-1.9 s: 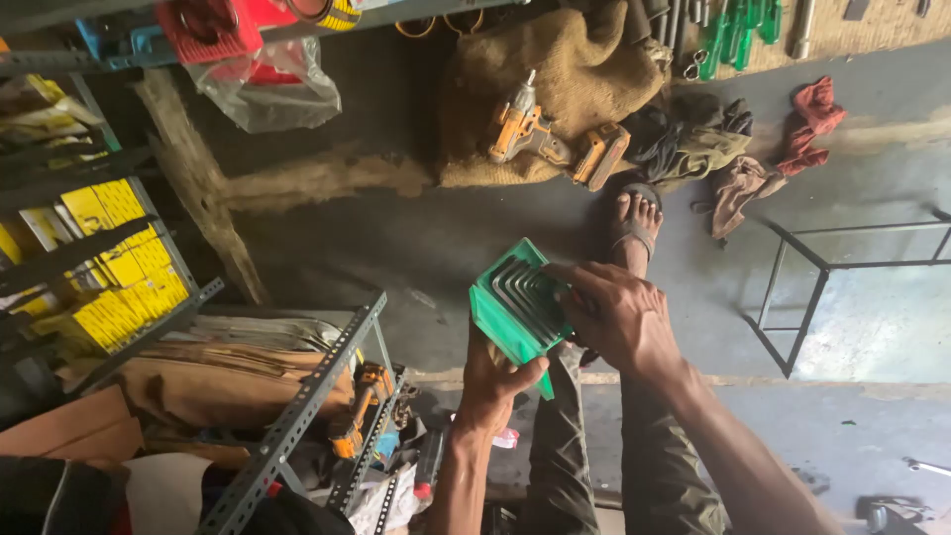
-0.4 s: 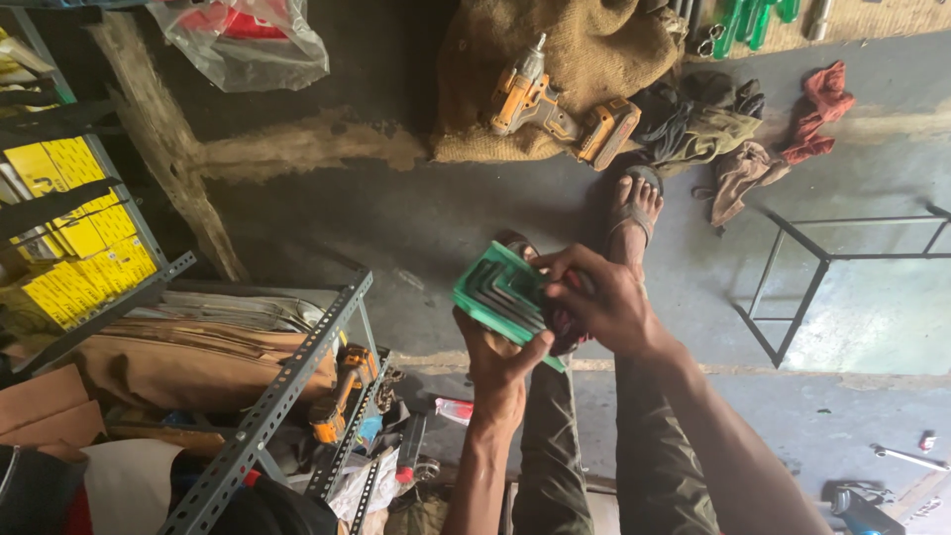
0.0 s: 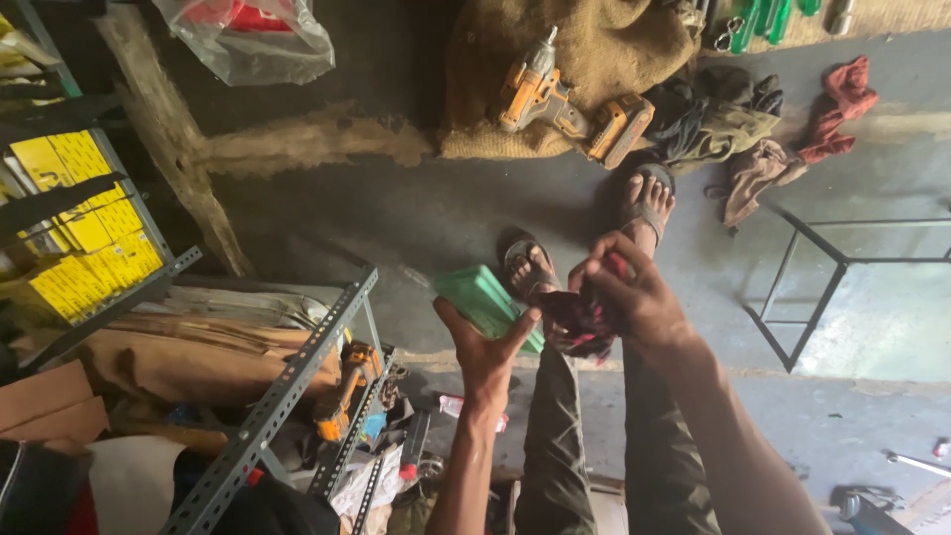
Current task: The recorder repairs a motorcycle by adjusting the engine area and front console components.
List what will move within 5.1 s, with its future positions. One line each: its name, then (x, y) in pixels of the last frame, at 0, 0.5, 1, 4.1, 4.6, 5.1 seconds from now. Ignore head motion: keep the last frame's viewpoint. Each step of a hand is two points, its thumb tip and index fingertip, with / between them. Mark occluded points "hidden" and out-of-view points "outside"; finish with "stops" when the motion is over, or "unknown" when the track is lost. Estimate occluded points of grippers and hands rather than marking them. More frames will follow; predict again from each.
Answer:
green hex key set case: (484, 303) (501, 225) (502, 181) hidden hidden hidden
red and black patterned rag: (585, 317) (540, 267) (583, 234) outside outside outside
left hand: (535, 319)/(462, 282) (537, 242)/(492, 215) (526, 196)/(483, 178) unknown
right hand: (589, 269)/(592, 264) (521, 238)/(533, 238) (575, 203)/(577, 193) outside outside outside

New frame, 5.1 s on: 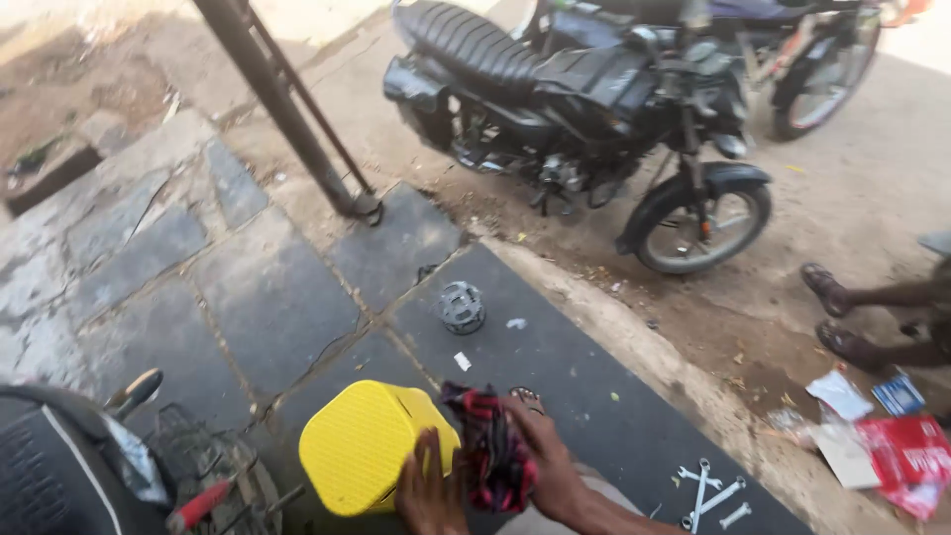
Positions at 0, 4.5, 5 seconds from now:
red and black patterned rag: (490, 446) outside outside
left hand: (462, 508)/(447, 476) outside outside
right hand: (515, 431)/(509, 402) outside outside

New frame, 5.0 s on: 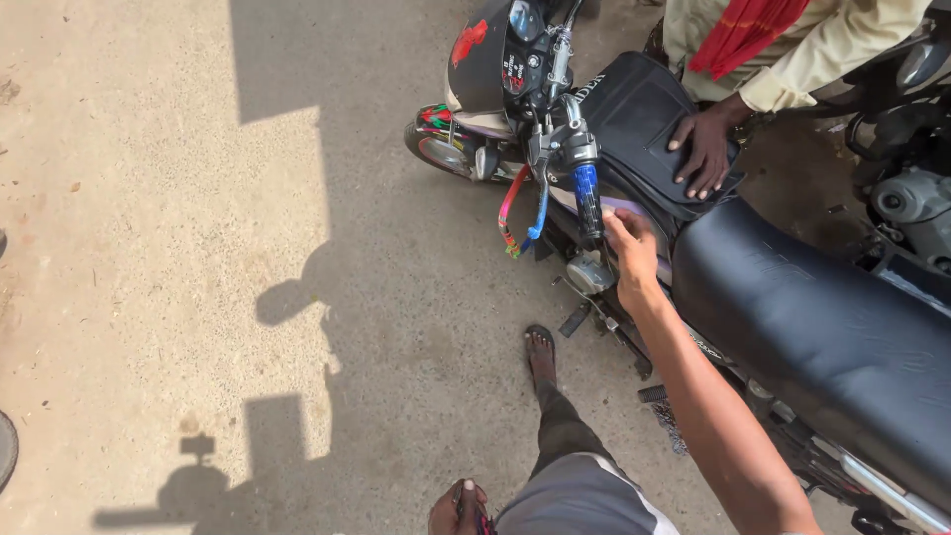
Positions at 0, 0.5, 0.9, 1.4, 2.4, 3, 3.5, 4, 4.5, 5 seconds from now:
red and black patterned rag: (481, 520) (475, 442) (470, 386) (464, 334) (379, 366) (431, 299) (412, 279) (531, 286) (559, 267) (557, 267)
small metal hex key: hidden hidden hidden hidden hidden hidden (511, 282) (544, 273) hidden hidden
black and purple Hero motorcycle: (632, 171) (606, 147) (613, 124) (614, 96) (615, 178) (589, 225) stops
left hand: (468, 484)/(477, 509) (435, 404)/(440, 421) (459, 354)/(451, 357) (461, 292)/(457, 301) (379, 329)/(385, 345) (451, 271)/(449, 284) (420, 255)/(419, 256) (534, 283)/(537, 275) (560, 268)/(557, 259) (565, 261)/(562, 254)
right hand: (610, 223)/(614, 218) (575, 215)/(567, 226) (569, 190)/(565, 201) (598, 115)/(609, 147) (588, 204)/(575, 215) (448, 277)/(450, 286) (518, 314)/(514, 332) (547, 291)/(543, 299) (558, 272)/(561, 271) (561, 268)/(562, 267)

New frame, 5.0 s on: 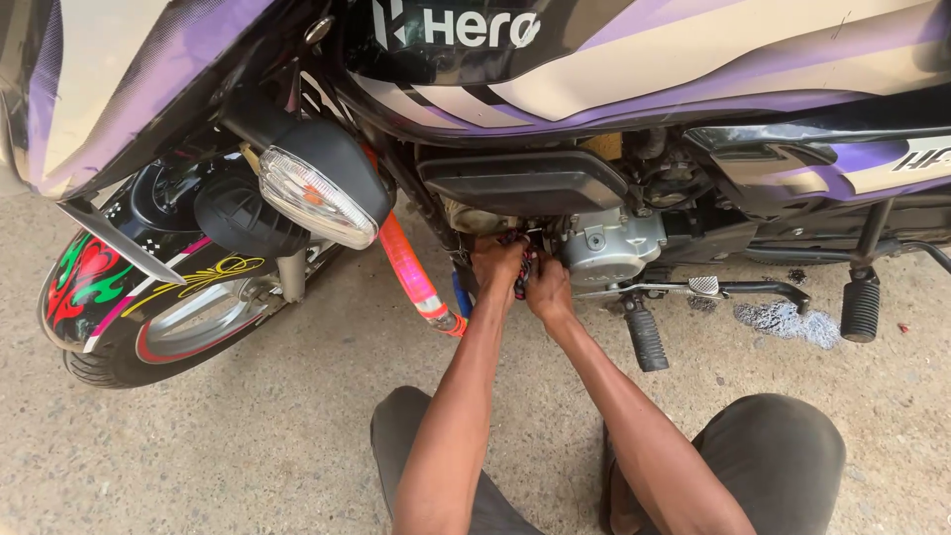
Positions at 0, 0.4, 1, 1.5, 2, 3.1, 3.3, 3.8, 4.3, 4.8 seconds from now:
red and black patterned rag: (520, 259) (527, 259) (540, 258) (526, 254) (533, 257) (548, 243) (550, 247) (549, 242) (542, 250) (543, 249)
black and purple Hero motorcycle: (535, 97) (535, 97) (535, 97) (535, 97) (535, 97) (592, 87) stops
left hand: (525, 237)/(506, 236) (529, 229)/(515, 219) (540, 227)/(524, 217) (528, 226)/(520, 222) (535, 229)/(529, 221) (554, 258)/(538, 234) (554, 263)/(540, 239) (548, 250)/(536, 235) (545, 248)/(534, 237) (546, 255)/(543, 238)
right hand: (533, 252)/(528, 251) (542, 244)/(534, 251) (582, 300)/(584, 314) (586, 310)/(588, 315) (590, 315)/(591, 321) (870, 7)/(839, 30) (762, 57)/(760, 84) (589, 280)/(580, 282) (545, 269)/(547, 260) (546, 284)/(542, 282)

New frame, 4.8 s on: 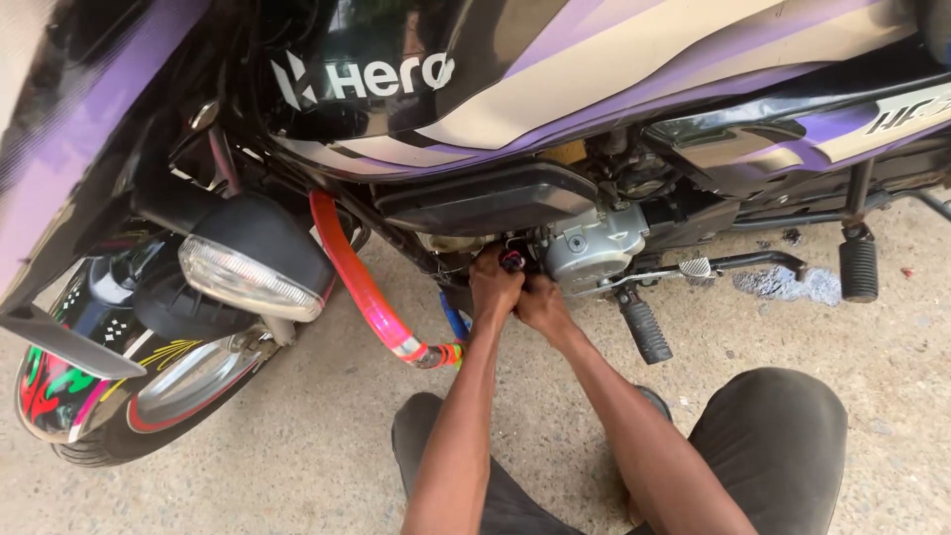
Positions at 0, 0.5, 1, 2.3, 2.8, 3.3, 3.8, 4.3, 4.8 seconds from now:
red and black patterned rag: (511, 260) (513, 265) (493, 252) (588, 391) (587, 382) (617, 375) hidden hidden hidden
left hand: (515, 266)/(509, 248) (515, 267)/(510, 250) (499, 256)/(487, 246) (426, 444)/(445, 446) (614, 410)/(608, 387) unknown
right hand: (519, 297)/(516, 295) (521, 290)/(519, 295) (506, 297)/(504, 277) (586, 355)/(572, 336) (635, 384)/(594, 354) (627, 359)/(624, 339) unknown

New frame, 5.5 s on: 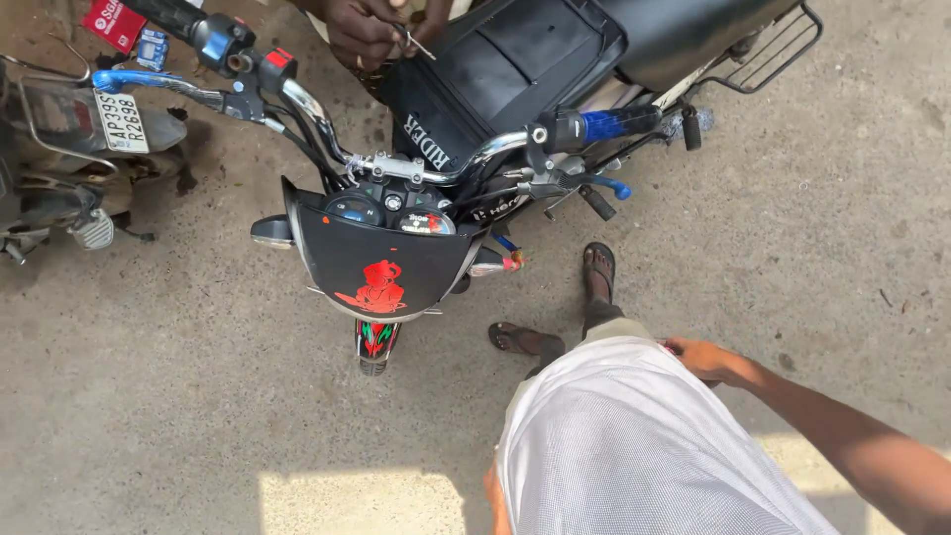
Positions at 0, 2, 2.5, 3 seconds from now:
small metal hex key: hidden hidden (120, 315) outside
right hand: (657, 356)/(663, 348) (305, 404)/(308, 392) outside outside

